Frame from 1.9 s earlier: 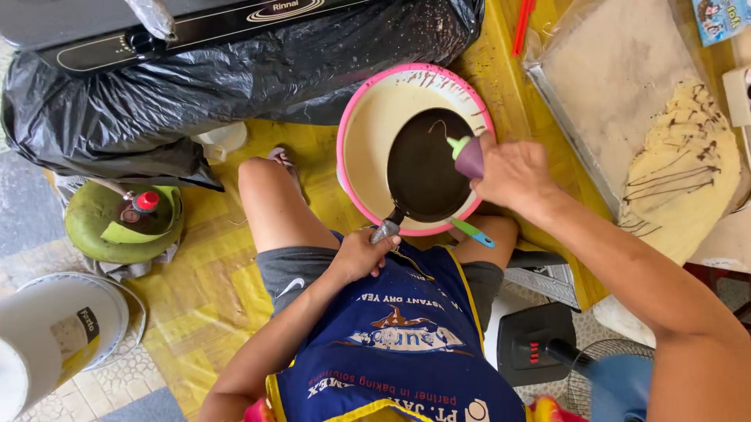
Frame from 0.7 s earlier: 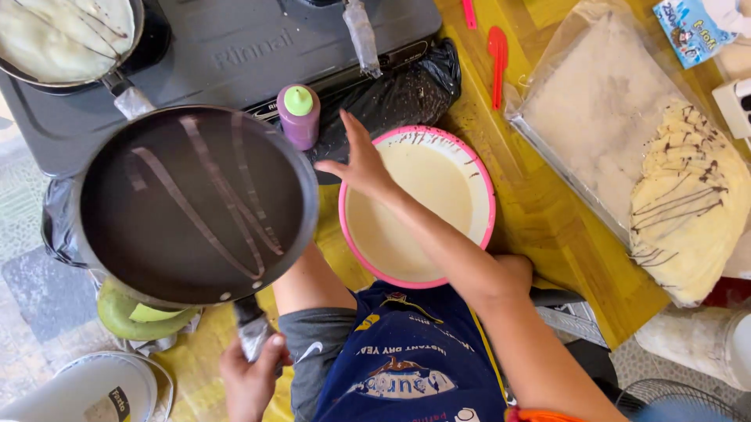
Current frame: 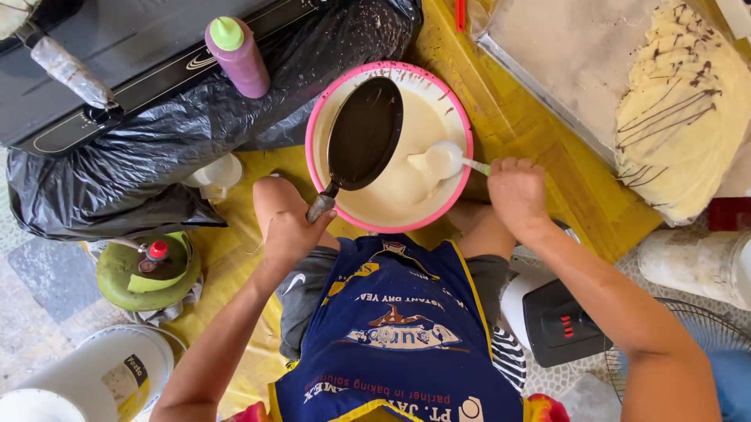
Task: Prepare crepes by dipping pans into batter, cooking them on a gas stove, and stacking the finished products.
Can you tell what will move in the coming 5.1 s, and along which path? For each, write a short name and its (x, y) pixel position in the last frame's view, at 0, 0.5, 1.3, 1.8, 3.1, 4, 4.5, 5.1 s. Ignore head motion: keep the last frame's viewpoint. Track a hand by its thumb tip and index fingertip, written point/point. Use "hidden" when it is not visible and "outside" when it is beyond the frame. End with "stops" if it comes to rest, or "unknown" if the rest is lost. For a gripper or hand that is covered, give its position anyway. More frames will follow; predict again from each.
black frying pan with wrapped handle: (365, 134) (377, 123) (369, 91) (421, 137) (423, 142) (395, 123) (405, 83) (388, 109)
black frying pan with wrapped handle: (12, 12) (12, 12) (12, 12) (12, 12) (12, 12) (12, 12) (12, 12) outside
ladle with green handle: (467, 162) (450, 153) (446, 104) (454, 128) (446, 198) (435, 208) (450, 213) (450, 213)
thin crepe with chocolate stripes: (11, 11) (11, 11) (11, 11) (11, 11) (11, 11) (11, 11) (11, 11) outside
left hand: (333, 213)/(314, 221) (344, 180)/(334, 204) (362, 193)/(371, 206) (383, 171)/(374, 197) (335, 181)/(327, 188) (338, 191)/(318, 185) (357, 182)/(342, 174) (358, 213)/(361, 218)
right hand: (503, 179)/(504, 175) (514, 196)/(508, 168) (517, 160)/(502, 129) (507, 185)/(504, 150) (483, 222)/(474, 205) (439, 219)/(448, 194) (350, 214)/(351, 193) (41, 31)/(62, 64)

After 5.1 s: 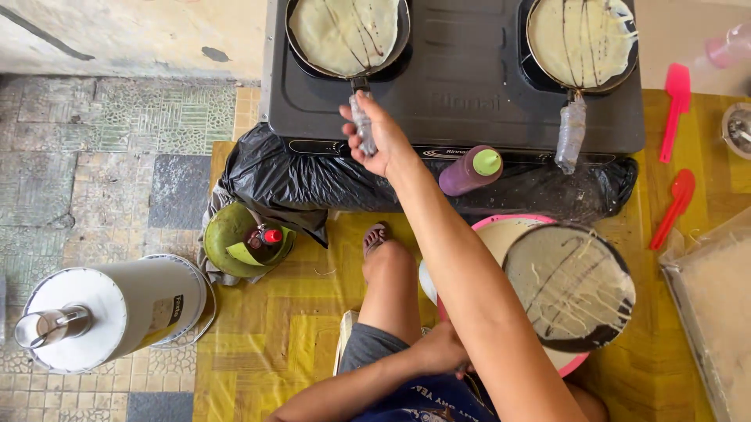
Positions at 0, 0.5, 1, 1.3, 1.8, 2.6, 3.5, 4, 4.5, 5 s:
black frying pan with wrapped handle: (568, 287) (384, 27) (401, 41) hidden hidden hidden hidden hidden hidden hidden
black frying pan with wrapped handle: (347, 28) (606, 32) (715, 351) outside outside outside outside outside outside outside
thin crepe with chocolate stripes: (345, 28) (605, 32) (711, 350) outside outside outside outside outside outside outside
left hand: (479, 350)/(478, 355) (375, 117)/(375, 137) (357, 83)/(353, 100) (434, 119)/(415, 124) (448, 210)/(418, 193) outside outside outside outside outside
right hand: (370, 90)/(355, 107) (643, 223)/(583, 177) outside outside outside outside outside outside outside outside

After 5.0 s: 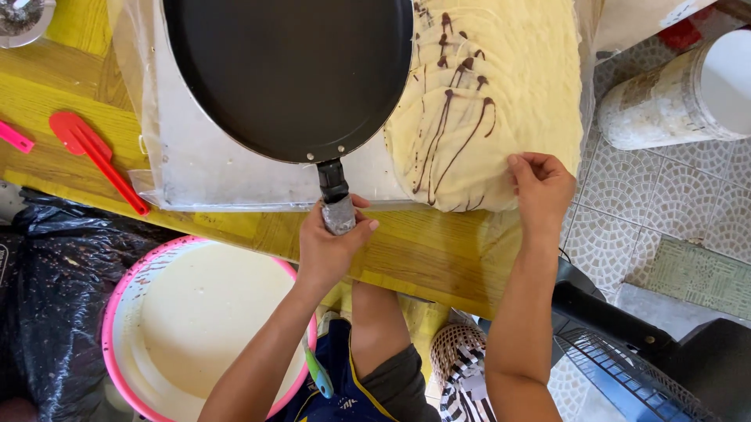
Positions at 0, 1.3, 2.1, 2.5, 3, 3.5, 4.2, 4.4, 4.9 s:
black frying pan with wrapped handle: (289, 53) (295, 101) (281, 132) (251, 147) outside outside outside outside outside
left hand: (374, 223)/(362, 206) (360, 261)/(347, 246) (352, 295)/(340, 280) (332, 322)/(318, 301) outside outside outside outside outside
right hand: (514, 159)/(518, 161) (477, 190)/(485, 200) (487, 199)/(487, 190) (486, 209)/(492, 198) outside/(0, 406) outside outside outside outside

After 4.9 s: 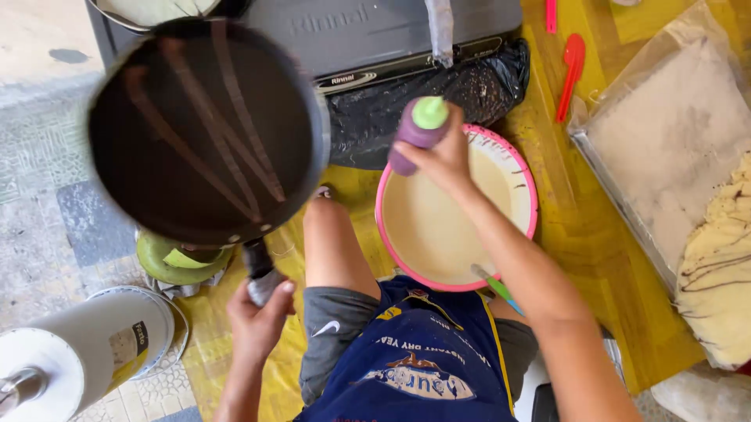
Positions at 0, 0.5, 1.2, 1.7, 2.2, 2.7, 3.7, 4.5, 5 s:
black frying pan with wrapped handle: (207, 131) (340, 171) (461, 188) (471, 176) (467, 170) (518, 213) (500, 213) (482, 204) (454, 179)
purple squeeze bottle with green cap: (419, 135) (366, 97) stops
ladle with green handle: (493, 284) (516, 274) (559, 257) (542, 233) (562, 213) (552, 247) (585, 243) (493, 273) (506, 280)
left hand: (289, 282)/(284, 282) (343, 298)/(335, 291) (403, 244)/(379, 240) (428, 224)/(414, 243) (423, 247)/(424, 262) (476, 251)/(462, 270) (445, 267)/(427, 275) (409, 244)/(399, 233) (416, 246)/(400, 249)
right hand: (399, 145)/(435, 102) (451, 251)/(471, 230) (594, 294)/(597, 271) (568, 282)/(574, 257) (590, 275)/(604, 250) (570, 297)/(585, 277) (594, 294)/(611, 279) (508, 294)/(502, 279) (519, 140)/(523, 119)

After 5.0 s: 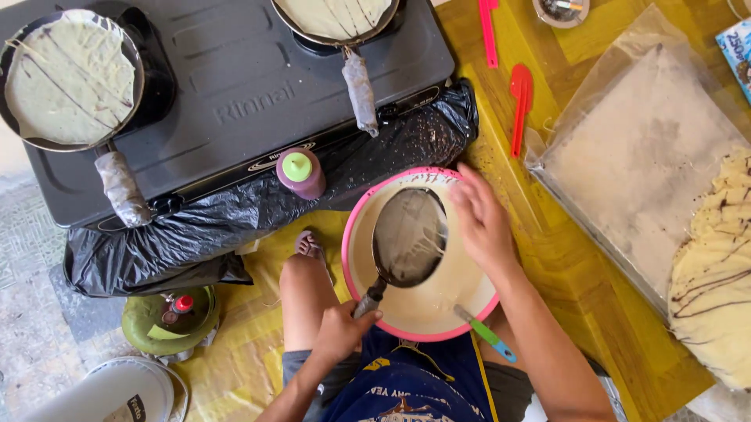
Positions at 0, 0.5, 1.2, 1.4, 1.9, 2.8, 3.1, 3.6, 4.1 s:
black frying pan with wrapped handle: (410, 237) (403, 44) (351, 16) stops
black frying pan with wrapped handle: (336, 12) outside outside outside outside (141, 221) (132, 253) (429, 283) (448, 283)
purple squeeze bottle with green cap: (302, 173) (302, 173) (302, 173) (302, 173) (302, 173) (302, 173) (308, 159) (493, 336) (542, 375)
thin crepe with chocolate stripes: (336, 11) outside outside outside outside stops
left hand: (378, 311)/(364, 315) (394, 145)/(396, 162) (346, 170)/(387, 202) (379, 262)/(392, 291) (415, 290)/(414, 306) (296, 336)/(288, 320) (228, 381)/(222, 376) (389, 368)/(376, 381) (408, 365)/(397, 377)
right hand: (460, 201)/(464, 176) (478, 48)/(446, 52) (734, 304)/(698, 278) outside outside (343, 228)/(332, 236) (279, 174)/(322, 135) (463, 345)/(480, 301) (501, 367)/(524, 331)

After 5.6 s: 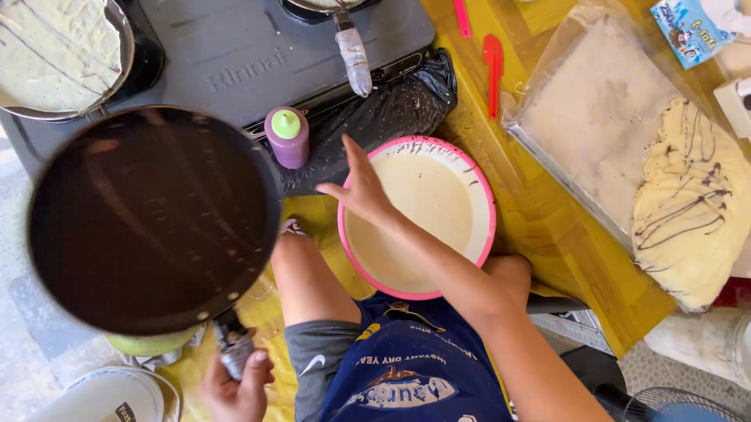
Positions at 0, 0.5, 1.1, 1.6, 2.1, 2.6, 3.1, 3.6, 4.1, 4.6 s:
black frying pan with wrapped handle: (154, 220) (396, 213) (412, 195) (396, 181) (424, 157) (457, 226) (480, 213) (473, 215) (452, 219) (452, 224)
ladle with green handle: hidden (479, 254) (502, 247) (503, 203) (494, 229) (504, 230) (529, 235) (548, 224) (490, 267) (467, 282)
left hand: (260, 351)/(250, 337) (366, 296)/(357, 308) (375, 255)/(358, 279) (367, 247)/(367, 269) (405, 257)/(405, 270) (419, 274)/(402, 293) (428, 293)/(418, 303) (421, 293)/(410, 304) (373, 281)/(358, 268) (378, 276)/(370, 271)
right hand: (321, 188)/(348, 137) (499, 263)/(499, 262) (550, 283)/(550, 258) (551, 258)/(552, 230) (557, 287)/(552, 259) (537, 273)/(546, 250) (573, 295)/(579, 267) (575, 286)/(586, 266) (514, 298)/(514, 277) (486, 298)/(478, 282)

